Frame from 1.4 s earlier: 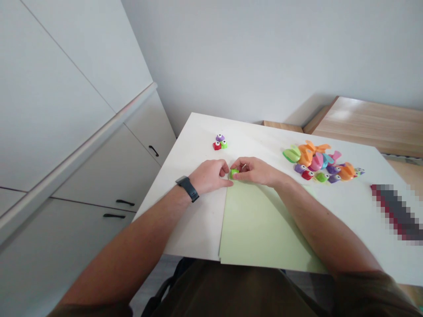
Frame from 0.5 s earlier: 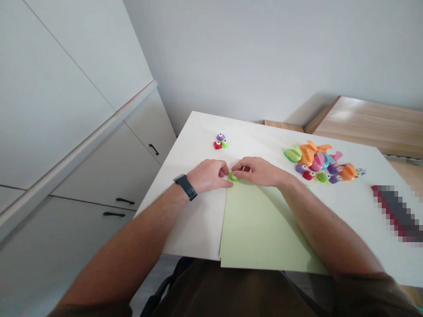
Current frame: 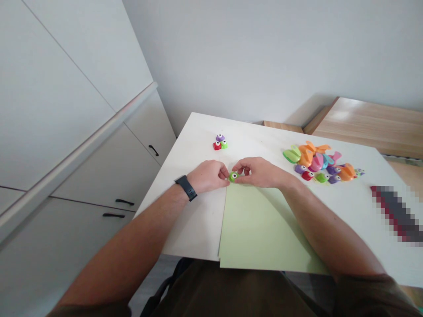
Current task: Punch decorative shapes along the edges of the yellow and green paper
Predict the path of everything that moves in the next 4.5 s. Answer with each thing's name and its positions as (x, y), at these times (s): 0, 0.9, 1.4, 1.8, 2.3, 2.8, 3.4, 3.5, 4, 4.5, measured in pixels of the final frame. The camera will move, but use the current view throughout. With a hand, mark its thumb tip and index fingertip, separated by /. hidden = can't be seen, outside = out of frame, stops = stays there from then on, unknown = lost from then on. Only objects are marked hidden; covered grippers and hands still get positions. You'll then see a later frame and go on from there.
right hand: (237, 180)/(234, 174) (238, 178)/(234, 175) (237, 179)/(233, 176) (237, 178)/(233, 176) (238, 177)/(234, 175) (238, 176)/(234, 174) (241, 177)/(239, 173) (242, 177)/(241, 174) (243, 175)/(243, 177) (243, 174)/(243, 177)

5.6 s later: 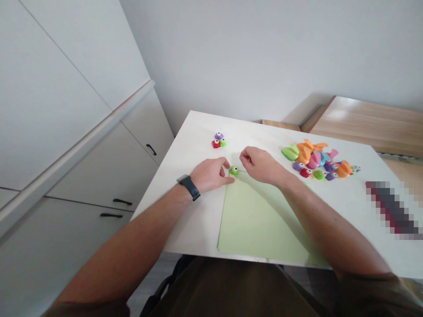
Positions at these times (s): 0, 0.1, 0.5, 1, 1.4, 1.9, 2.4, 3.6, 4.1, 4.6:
right hand: (243, 158)/(243, 161) (240, 154)/(241, 158) (230, 150)/(235, 154) (231, 155)/(234, 156) (230, 158)/(234, 158) (229, 158)/(232, 159) (228, 157)/(231, 159) (235, 165)/(231, 165) (241, 161)/(238, 161) (243, 161)/(240, 163)

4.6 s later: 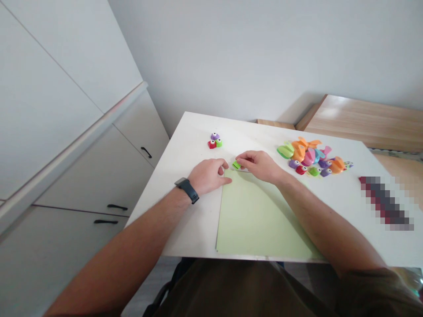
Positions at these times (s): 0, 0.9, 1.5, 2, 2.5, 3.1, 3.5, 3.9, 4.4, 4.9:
green googly-eyed paper punch: (236, 165) (235, 165) (232, 165) (231, 165) (230, 166) (230, 170) stops
left hand: (232, 180)/(228, 171) (232, 180)/(227, 173) (229, 171)/(226, 175) (229, 170)/(226, 175) (230, 169)/(226, 175) (229, 175)/(225, 181) stops
right hand: (239, 161)/(237, 163) (237, 161)/(235, 164) (235, 164)/(233, 162) (235, 166)/(230, 162) (234, 169)/(231, 165) (234, 172)/(231, 170) (234, 173)/(232, 171) (234, 173)/(231, 170) stops

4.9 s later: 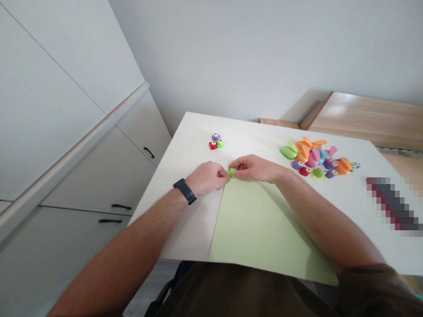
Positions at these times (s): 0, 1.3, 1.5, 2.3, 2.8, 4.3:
green googly-eyed paper punch: (232, 172) (234, 172) (233, 172) (234, 172) (234, 172) (244, 163)
left hand: (230, 179)/(226, 183) (235, 183)/(230, 173) (239, 182)/(231, 173) (238, 180)/(232, 172) (238, 179)/(232, 172) (234, 184)/(230, 182)
right hand: (233, 175)/(229, 172) (234, 178)/(232, 174) (234, 178)/(231, 174) (233, 179)/(230, 173) (233, 177)/(231, 173) (245, 160)/(241, 161)

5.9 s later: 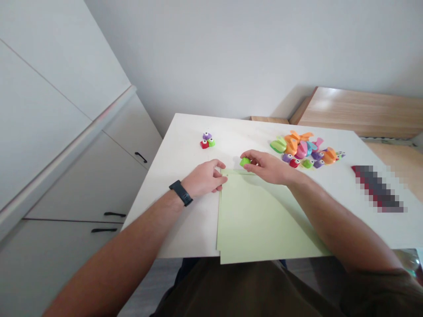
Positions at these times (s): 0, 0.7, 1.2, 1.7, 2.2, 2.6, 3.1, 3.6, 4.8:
green googly-eyed paper punch: (245, 162) (292, 169) (318, 173) stops
green googly-eyed paper punch: (212, 143) (212, 143) (212, 143) (212, 143) (211, 142) (227, 153) (238, 166) (236, 170) (236, 172)

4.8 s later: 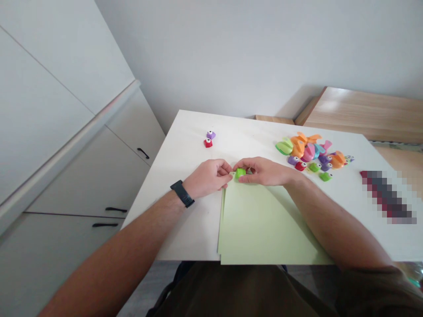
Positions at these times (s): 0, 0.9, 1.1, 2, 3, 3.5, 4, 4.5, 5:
green googly-eyed paper punch: (240, 173) (239, 173) (239, 173) (238, 175) (252, 163) (265, 161) (276, 162) (303, 161) (313, 169)
right hand: (241, 181)/(234, 173) (239, 180)/(234, 174) (238, 179)/(235, 174) (237, 182)/(234, 176) (253, 165)/(249, 162) (268, 160)/(263, 163) (276, 165)/(273, 163) (304, 161)/(303, 158) (315, 169)/(313, 170)

